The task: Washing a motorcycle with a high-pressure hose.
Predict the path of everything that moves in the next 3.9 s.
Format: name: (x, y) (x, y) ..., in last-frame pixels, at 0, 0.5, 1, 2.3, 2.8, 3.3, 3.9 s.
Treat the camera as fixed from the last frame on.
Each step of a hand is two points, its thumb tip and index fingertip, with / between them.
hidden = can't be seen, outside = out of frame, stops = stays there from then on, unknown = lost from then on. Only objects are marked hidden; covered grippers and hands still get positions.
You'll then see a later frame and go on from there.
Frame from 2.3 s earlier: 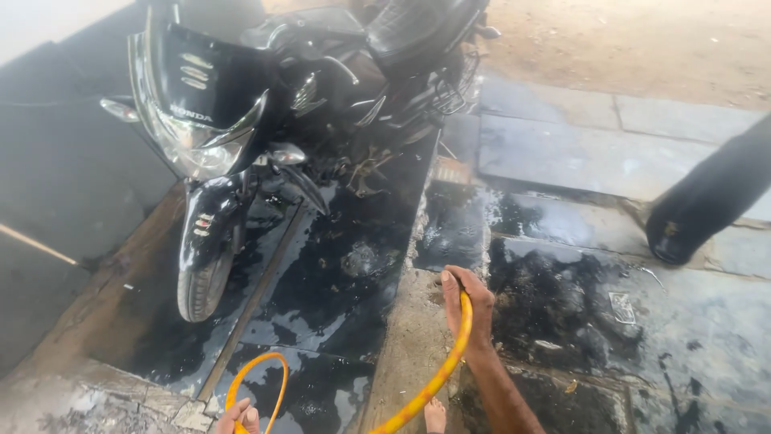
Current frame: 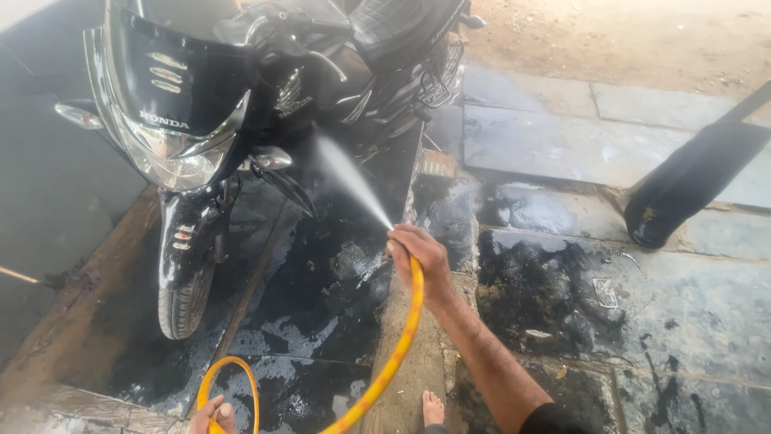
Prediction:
yellow high-pressure hose: (382, 380) (384, 339) (370, 292) (347, 319) (349, 316) (343, 319) (341, 321)
right hand: (386, 245)/(384, 238) (374, 233)/(373, 225) (372, 226)/(372, 220) (351, 242)/(349, 237) (349, 243)/(348, 238) (350, 240)/(350, 235) (357, 237)/(357, 232)

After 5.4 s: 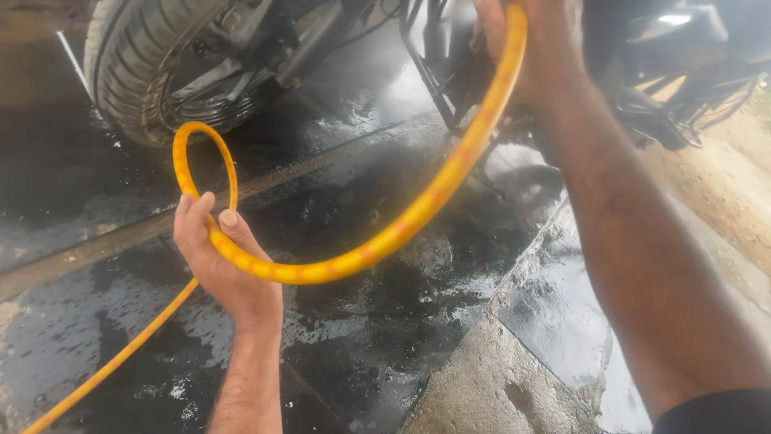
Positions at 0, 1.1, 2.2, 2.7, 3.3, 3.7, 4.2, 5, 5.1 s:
yellow high-pressure hose: (349, 263) (239, 277) (252, 281) (261, 281) (268, 280) (295, 334) (308, 326) (312, 314) (311, 314)
left hand: (231, 214)/(208, 198) (78, 240)/(74, 226) (97, 233)/(84, 221) (108, 229)/(92, 217) (117, 226)/(100, 216) (184, 254)/(164, 242) (227, 274)/(204, 255) (238, 271)/(213, 249) (237, 272)/(212, 250)
right hand: outside/(483, 10) (353, 109)/(361, 113) (381, 75)/(391, 87) (383, 79)/(391, 91) (390, 106)/(398, 116) (392, 189)/(394, 183) (389, 183)/(390, 174) (392, 177)/(399, 176) (393, 177)/(400, 174)

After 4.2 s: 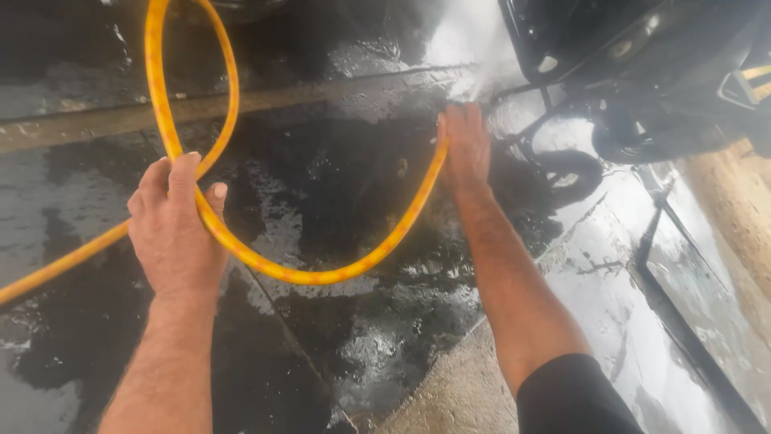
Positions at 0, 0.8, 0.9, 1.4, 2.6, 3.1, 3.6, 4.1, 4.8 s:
yellow high-pressure hose: (316, 277) (321, 263) (320, 263) (372, 265) (408, 306) (453, 307) (527, 320) (569, 312) (564, 317)
left hand: (222, 192)/(194, 159) (237, 191)/(208, 155) (236, 193)/(206, 156) (286, 179)/(260, 143) (320, 140)/(305, 105) (381, 153)/(368, 120) (480, 164)/(489, 124) (524, 180)/(553, 136) (550, 215)/(578, 181)
right hand: (443, 119)/(447, 108) (444, 115)/(452, 116) (445, 115)/(454, 114) (515, 140)/(525, 129) (560, 180)/(571, 168) (614, 196)/(622, 185) (740, 198)/(746, 186) (756, 219)/(745, 206) (712, 227)/(702, 214)

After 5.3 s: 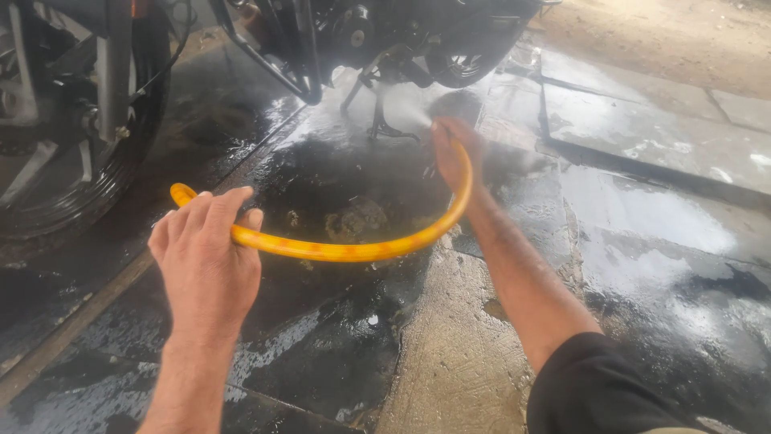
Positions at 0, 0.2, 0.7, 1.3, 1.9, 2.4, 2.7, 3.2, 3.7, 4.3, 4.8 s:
yellow high-pressure hose: (367, 252) (348, 271) (280, 288) (314, 287) (373, 259) (422, 256) (425, 271) (390, 264) (376, 273) (387, 275) (399, 275)
left hand: (255, 215)/(242, 193) (242, 227)/(229, 208) (164, 262)/(148, 238) (208, 252)/(193, 228) (265, 227)/(254, 200) (308, 216)/(296, 182) (316, 227)/(309, 191) (287, 251)/(283, 215) (282, 261)/(276, 220) (294, 254)/(286, 216) (299, 235)/(289, 194)
right hand: (435, 127)/(436, 120) (421, 141)/(420, 133) (364, 148)/(367, 143) (389, 142)/(390, 135) (455, 117)/(456, 109) (529, 80)/(526, 70) (507, 98)/(505, 89) (476, 120)/(476, 113) (461, 133)/(462, 124) (468, 144)/(470, 134) (477, 140)/(478, 129)

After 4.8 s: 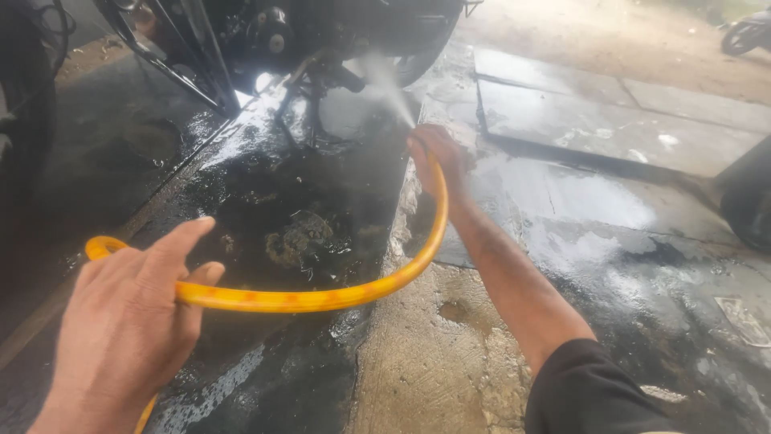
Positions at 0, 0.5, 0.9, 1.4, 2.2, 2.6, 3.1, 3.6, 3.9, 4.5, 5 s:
yellow high-pressure hose: (343, 297) (367, 263) (372, 278) (359, 288) (322, 297) (292, 338) (252, 349) (286, 309) (288, 243) outside outside
left hand: (217, 272)/(200, 226) (233, 265)/(208, 210) (219, 265)/(197, 213) (182, 269)/(155, 217) (168, 292)/(154, 244) (139, 317)/(136, 265) (87, 333)/(76, 279) (124, 309)/(111, 250) (80, 292)/(35, 223) outside unknown
right hand: (413, 143)/(412, 132) (475, 92)/(471, 85) (444, 112)/(442, 103) (423, 90)/(415, 85) (382, 137)/(380, 132) (344, 173)/(339, 172) (321, 165)/(321, 159) (362, 110)/(358, 99) outside outside outside

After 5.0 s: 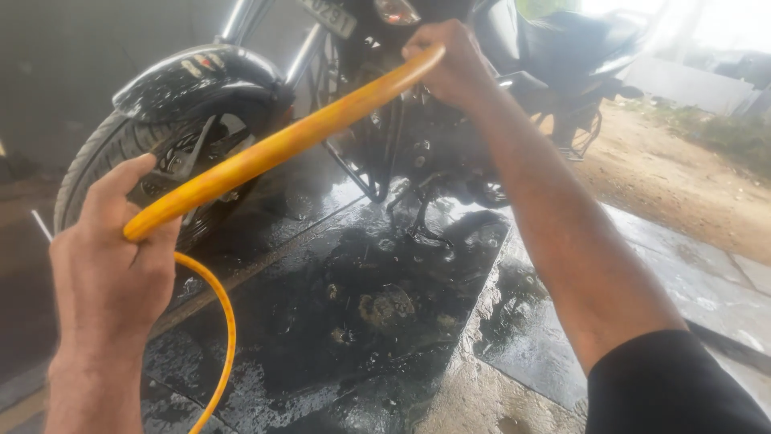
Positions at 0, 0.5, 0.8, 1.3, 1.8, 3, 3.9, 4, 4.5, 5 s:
yellow high-pressure hose: (283, 145) (236, 161) (251, 157) (348, 198) (358, 199) (379, 254) (398, 172) (393, 174) (396, 181) (386, 199)
left hand: (171, 211)/(139, 163) (111, 208)/(77, 163) (119, 203)/(91, 164) (228, 214)/(208, 172) (241, 215)/(218, 168) (263, 229)/(257, 188) (293, 229)/(286, 177) (294, 228)/(284, 177) (306, 233)/(297, 184) (294, 223)/(282, 182)
right hand: (406, 49)/(407, 52) (360, 90)/(364, 91) (373, 83)/(376, 84) (446, 110)/(443, 111) (442, 114)/(436, 116) (454, 155)/(447, 151) (477, 70)/(478, 85) (478, 76)/(479, 91) (480, 99)/(478, 103) (466, 85)/(469, 99)

